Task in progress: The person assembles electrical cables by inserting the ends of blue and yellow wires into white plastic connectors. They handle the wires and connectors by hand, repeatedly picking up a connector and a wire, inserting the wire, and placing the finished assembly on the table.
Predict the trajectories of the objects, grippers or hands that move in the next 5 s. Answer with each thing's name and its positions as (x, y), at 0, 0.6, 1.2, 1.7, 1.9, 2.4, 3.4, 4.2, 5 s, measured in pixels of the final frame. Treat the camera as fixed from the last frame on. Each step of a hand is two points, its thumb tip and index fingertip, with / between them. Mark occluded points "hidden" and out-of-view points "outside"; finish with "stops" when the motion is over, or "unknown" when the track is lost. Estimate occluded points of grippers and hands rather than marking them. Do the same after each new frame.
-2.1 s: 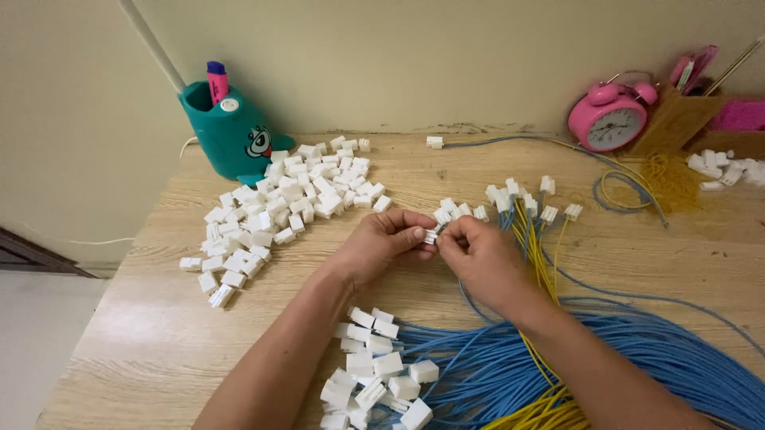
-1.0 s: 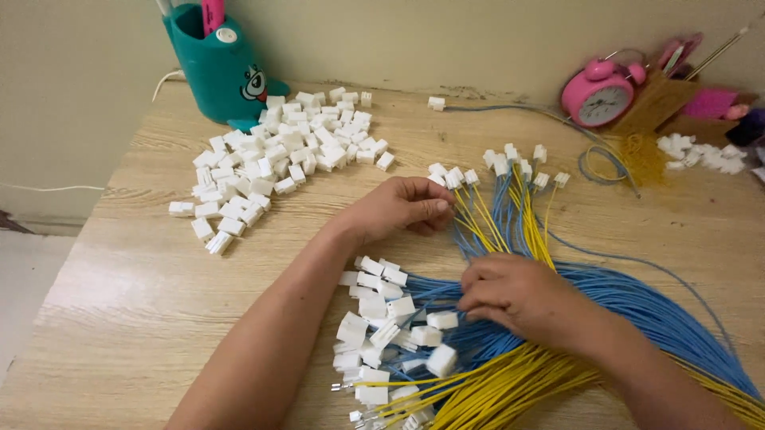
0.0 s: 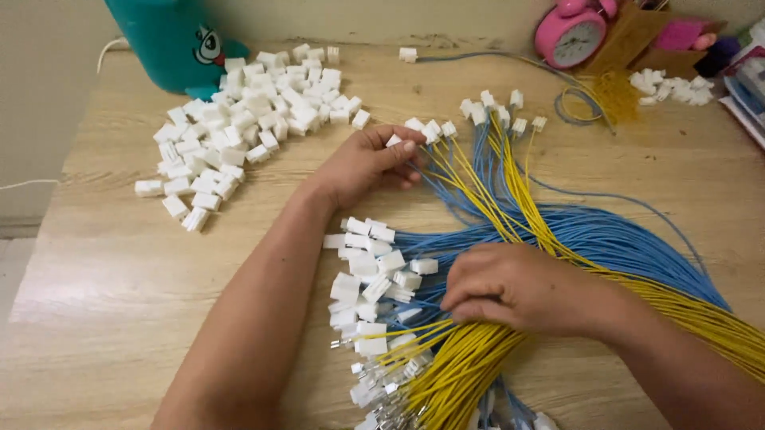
white connector with blue wire: (394, 142) (392, 140) (392, 140) (390, 140) (393, 142) (406, 142) (414, 148) stops
yellow wire: (412, 330) (447, 271) (429, 288) (405, 289) (463, 239) (491, 244) (493, 253) (493, 246) (493, 245)
yellow wire: hidden hidden (394, 318) hidden hidden hidden hidden (438, 133) (445, 138)
left hand: (414, 146)/(422, 138) (413, 146)/(421, 141) (413, 146)/(421, 141) (414, 145)/(424, 141) (411, 145)/(417, 141) (398, 138)/(406, 133) (408, 138)/(414, 139) stops
right hand: (449, 311)/(447, 314) (464, 268)/(464, 279) (428, 328)/(421, 312) (388, 304)/(398, 304) (435, 197)/(431, 206) (430, 162)/(434, 167) (436, 165)/(437, 173) (439, 157)/(448, 172) (437, 158)/(451, 172)

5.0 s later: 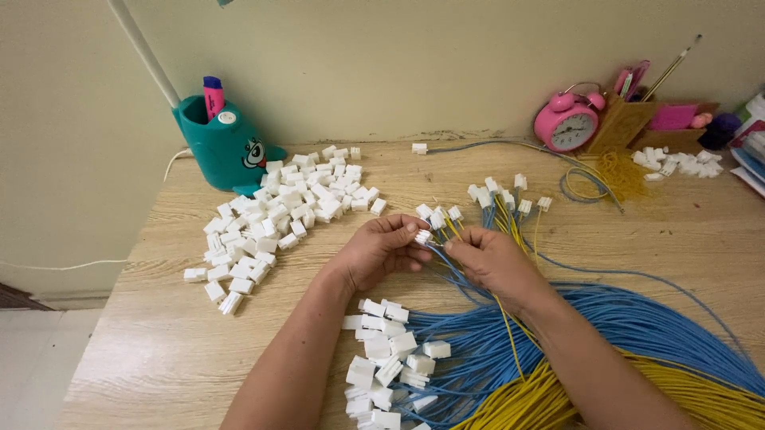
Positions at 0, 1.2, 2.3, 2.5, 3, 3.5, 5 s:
white connector with blue wire: (423, 238) (422, 236) (430, 243) (431, 245) (440, 232) (449, 220) (433, 227)
yellow wire: (452, 226) (450, 228) (448, 238) (446, 238) (409, 252) (511, 330) (509, 336)
left hand: (415, 226)/(426, 228) (417, 227)/(425, 225) (425, 234)/(429, 230) (428, 237)/(430, 232) (423, 234)/(424, 224) (422, 339)/(422, 307) (406, 238)/(413, 232)
right hand: (445, 244)/(459, 256) (448, 246)/(458, 269) (442, 248)/(451, 268) (442, 248)/(450, 266) (421, 257)/(412, 258) (464, 219)/(460, 228) (438, 247)/(434, 251)

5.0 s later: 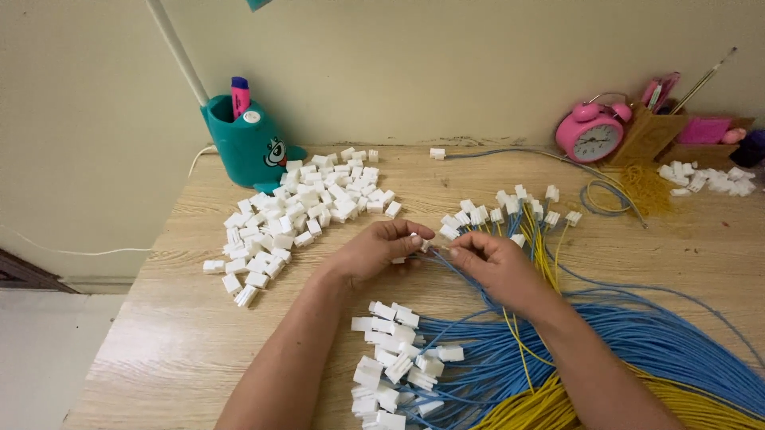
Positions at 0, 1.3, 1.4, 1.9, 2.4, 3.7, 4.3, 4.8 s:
white connector with blue wire: (423, 245) (431, 243) (431, 242) (437, 243) (439, 248) (457, 229) (441, 230) (441, 230)
white connector with blue wire: (398, 259) (404, 262) (404, 262) (408, 263) (410, 266) hidden (438, 240) (442, 233)
left hand: (421, 241)/(429, 236) (428, 228)/(436, 236) (428, 226)/(437, 235) (433, 231)/(438, 238) (439, 235)/(444, 244) (440, 242)/(440, 238) (425, 245)/(430, 226) (432, 231)/(437, 228)
right hand: (453, 252)/(449, 255) (454, 257)/(458, 262) (456, 257)/(460, 262) (456, 257)/(461, 262) (453, 258)/(453, 263) (467, 240)/(470, 246) (521, 258)/(531, 246) (460, 313)/(464, 316)

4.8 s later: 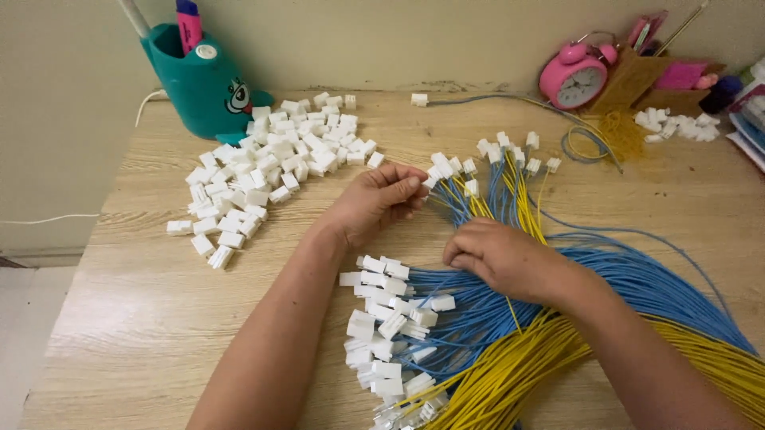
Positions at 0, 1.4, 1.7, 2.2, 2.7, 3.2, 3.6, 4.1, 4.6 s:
white connector with blue wire: (429, 183) (406, 184) (407, 184) (408, 185) (410, 186) (409, 186) (404, 183) (399, 183) (411, 183)
bunch of yellow wires: hidden (459, 385) (456, 385) (470, 316) (472, 362) (484, 251) (472, 225) (475, 225) (480, 223)
right hand: (451, 263)/(454, 266) (461, 360)/(466, 358) (462, 385)/(475, 380) (469, 308)/(471, 340) (482, 375)/(480, 374) (460, 231)/(470, 251) (437, 205)/(445, 214) (440, 206)/(445, 215) (445, 200)/(454, 211)

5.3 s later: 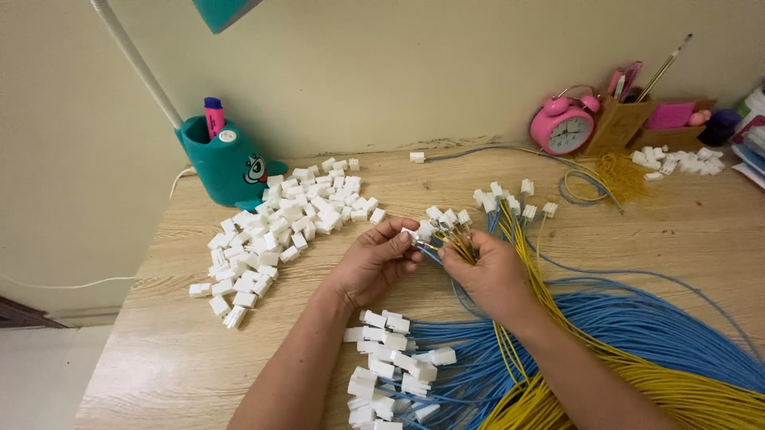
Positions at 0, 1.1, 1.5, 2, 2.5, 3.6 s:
white connector with blue wire: (409, 236) (411, 241) (420, 244) (424, 247) (426, 244) (410, 242)
bunch of yellow wires: (476, 272) (479, 275) (477, 277) (475, 278) (475, 277) (466, 298)
left hand: (409, 235)/(417, 227) (415, 239)/(418, 230) (419, 241)/(425, 235) (428, 247)/(431, 238) (426, 242)/(432, 234) (428, 241)/(426, 240)
right hand: (443, 255)/(452, 260) (445, 258)/(455, 263) (438, 256)/(448, 267) (437, 257)/(446, 267) (439, 258)/(451, 277) (457, 280)/(441, 275)

